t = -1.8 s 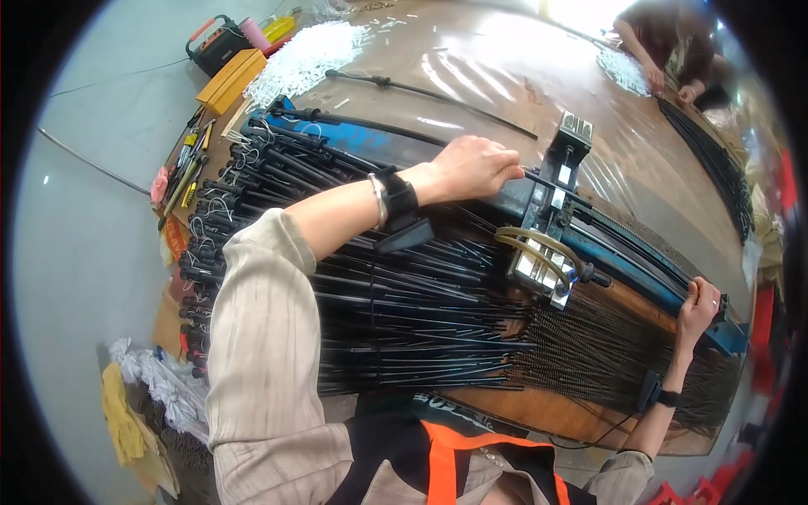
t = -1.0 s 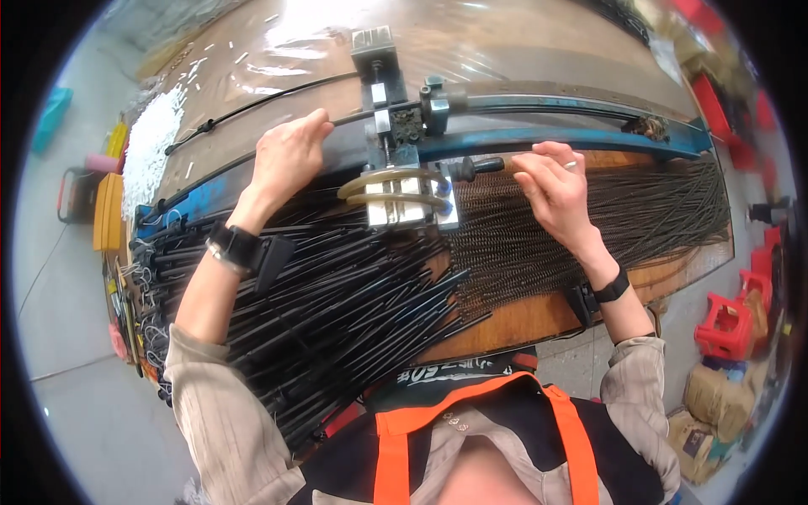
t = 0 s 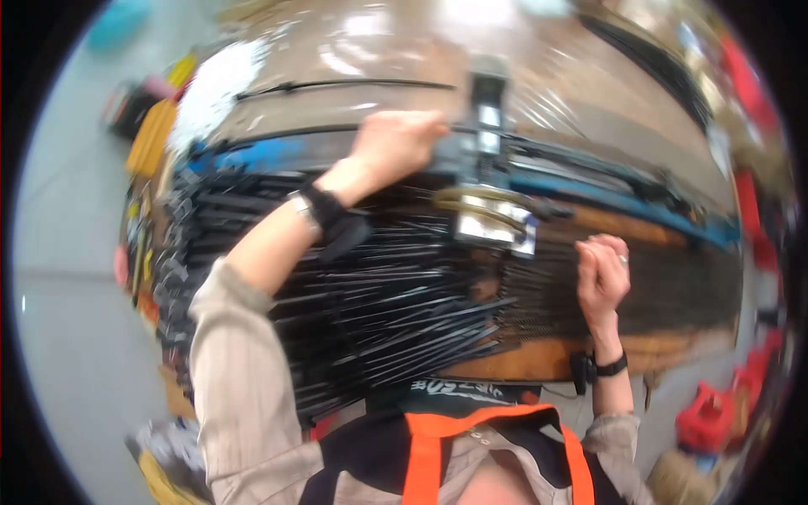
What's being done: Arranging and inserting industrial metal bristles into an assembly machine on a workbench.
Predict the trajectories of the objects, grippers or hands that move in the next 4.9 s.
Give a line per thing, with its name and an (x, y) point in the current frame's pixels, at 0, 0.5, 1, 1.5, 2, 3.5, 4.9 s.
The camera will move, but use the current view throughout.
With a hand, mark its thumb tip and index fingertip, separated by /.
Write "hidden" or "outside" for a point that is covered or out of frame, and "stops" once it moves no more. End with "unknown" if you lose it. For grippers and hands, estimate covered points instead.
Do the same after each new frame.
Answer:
black tubular shaft: (351, 128) (345, 129) (337, 88) (351, 64) stops
black tubular shaft: hidden hidden hidden (328, 218) (340, 232) (434, 148) (233, 151)
long metal coil spring: hidden hidden hidden hidden (613, 286) (667, 266) (484, 33)
left hand: (437, 131)/(429, 131) (433, 128)/(420, 127) (406, 103)/(398, 100) (372, 237)/(358, 225) (407, 246)/(396, 240) (539, 187)/(576, 178) (258, 145)/(261, 114)
right hand: (587, 246)/(582, 246) (573, 214)/(571, 203) (531, 258)/(542, 247) (521, 264)/(534, 263) (512, 276)/(513, 265) (638, 237)/(645, 224) (451, 105)/(447, 96)

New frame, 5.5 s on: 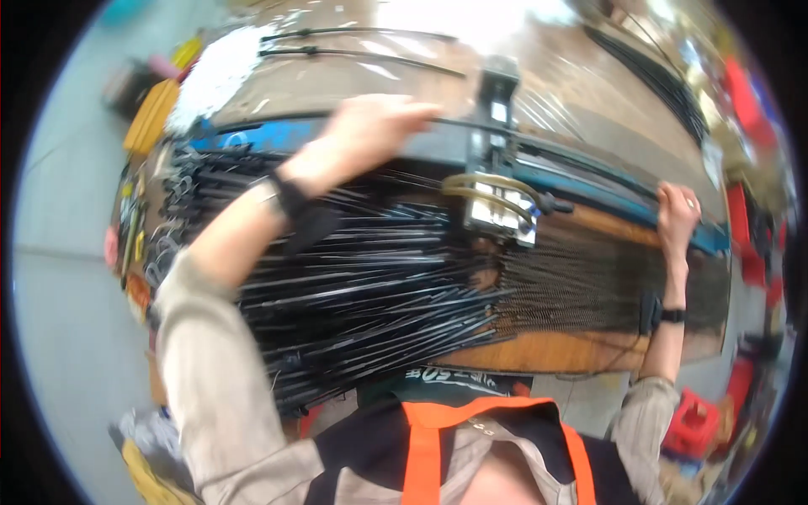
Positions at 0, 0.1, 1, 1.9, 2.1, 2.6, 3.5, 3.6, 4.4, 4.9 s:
black tubular shaft: (366, 116) (393, 103) (365, 116) (354, 73) (368, 52) (368, 52) (368, 52) (368, 52) hidden hidden
black tubular shaft: hidden hidden hidden hidden hidden (333, 197) (408, 249) (413, 248) (539, 169) (590, 190)
long metal coil spring: (596, 160) (607, 165) (579, 154) hidden hidden hidden hidden hidden hidden hidden
long metal coil spring: hidden hidden hidden hidden hidden hidden (618, 304) (623, 308) (670, 285) (684, 298)
left hand: (413, 121)/(437, 110) (459, 117)/(463, 115) (457, 117)/(444, 119) (430, 87)/(428, 81) (384, 104)/(379, 94) (380, 214)/(365, 207) (459, 269)/(465, 239) (459, 271)/(468, 239) (546, 186)/(577, 178) (596, 220)/(624, 216)
right hand: (664, 191)/(663, 187) (666, 196)/(667, 194) (606, 214)/(609, 195) (539, 240)/(554, 217) (540, 243)/(546, 227) (535, 252)/(541, 245) (512, 281)/(517, 267) (517, 284)/(524, 270) (626, 242)/(643, 226) (674, 265)/(687, 262)

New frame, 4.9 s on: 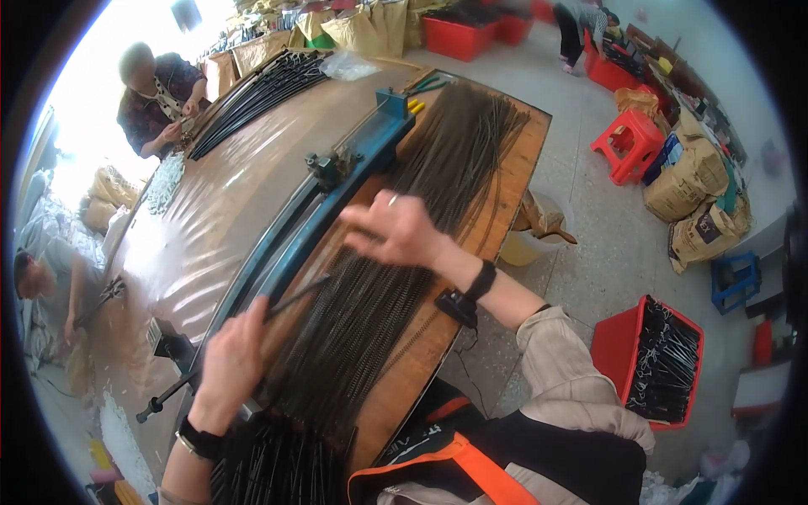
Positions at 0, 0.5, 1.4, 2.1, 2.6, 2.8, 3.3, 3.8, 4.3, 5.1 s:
black tubular shaft: (227, 347) (218, 362) (121, 451) (153, 491) (156, 489) (156, 495) (162, 491) (168, 487) (174, 429) (179, 419)
long metal coil spring: (401, 217) (375, 226) (203, 246) (104, 309) (129, 329) (110, 323) (109, 321) (217, 311) (270, 249) hidden
left hand: (263, 337)/(267, 304) (248, 346)/(248, 317) (119, 421)/(108, 409) (150, 476)/(139, 466) (153, 473)/(142, 464) (152, 477)/(142, 469) (158, 473)/(148, 464) (171, 470)/(163, 459) (188, 387)/(190, 393) (189, 387)/(189, 393)
right hand: (354, 228)/(352, 211) (353, 229)/(348, 210) (277, 281)/(271, 273) (176, 378)/(174, 373) (181, 388)/(182, 383) (173, 373)/(173, 370) (176, 384)/(175, 377) (265, 234)/(257, 239) (306, 196)/(305, 193) (281, 336)/(264, 329)

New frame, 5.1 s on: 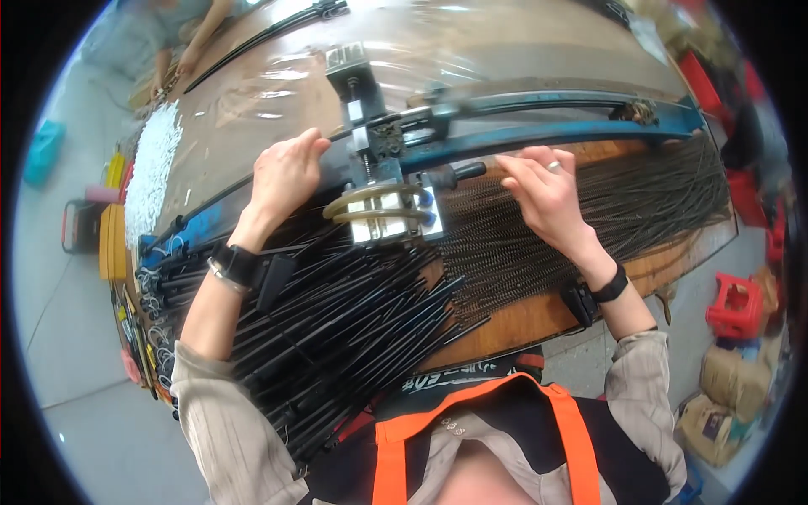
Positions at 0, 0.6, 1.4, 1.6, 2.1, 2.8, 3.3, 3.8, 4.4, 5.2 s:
black tubular shaft: (271, 168) (261, 150) hidden hidden hidden hidden hidden hidden hidden hidden
black tubular shaft: hidden hidden (273, 260) (276, 260) (307, 292) (295, 272) (360, 202) (508, 123) (543, 137) (514, 142)
long metal coil spring: hidden hidden hidden hidden (581, 224) (580, 232) (637, 178) (689, 206) (700, 194) (673, 201)
left hand: (322, 141)/(312, 148) (312, 124)/(314, 116) (318, 247)/(319, 239) (325, 258)/(327, 249) (351, 290)/(363, 262) (415, 277)/(412, 264) (464, 198)/(493, 169) (517, 133)/(542, 124) (552, 156)/(577, 144) (521, 154)/(555, 127)
right hand: (507, 179)/(501, 157) (482, 232)/(488, 213) (466, 243)/(467, 236) (458, 247)/(458, 242) (464, 242)/(460, 236) (491, 244)/(476, 233) (605, 179)/(600, 153) (617, 167)/(631, 141) (692, 174)/(697, 177) (655, 172)/(661, 164)

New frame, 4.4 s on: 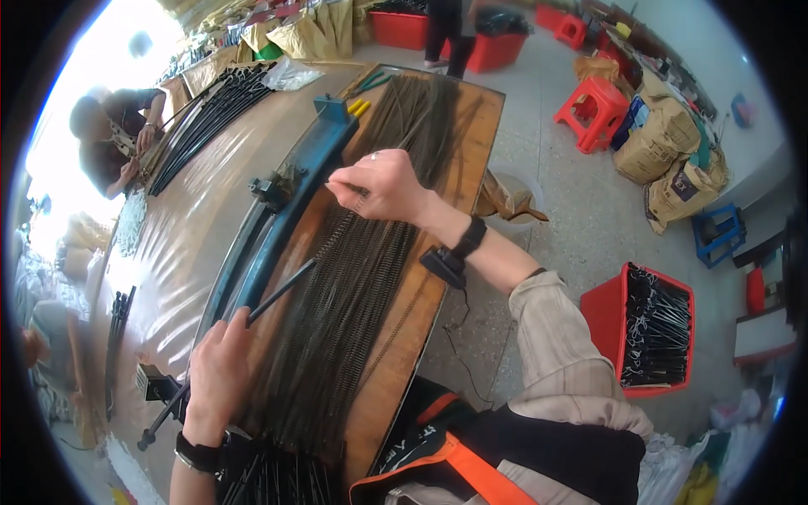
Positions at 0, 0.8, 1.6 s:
black tubular shaft: (221, 347) (222, 361) (181, 447)
long metal coil spring: (369, 183) (369, 214) (258, 338)
left hand: (242, 343)/(243, 317) (235, 357)/(230, 319) (183, 447)/(174, 422)
right hand: (344, 184)/(346, 181) (329, 223)/(324, 212) (257, 348)/(259, 342)

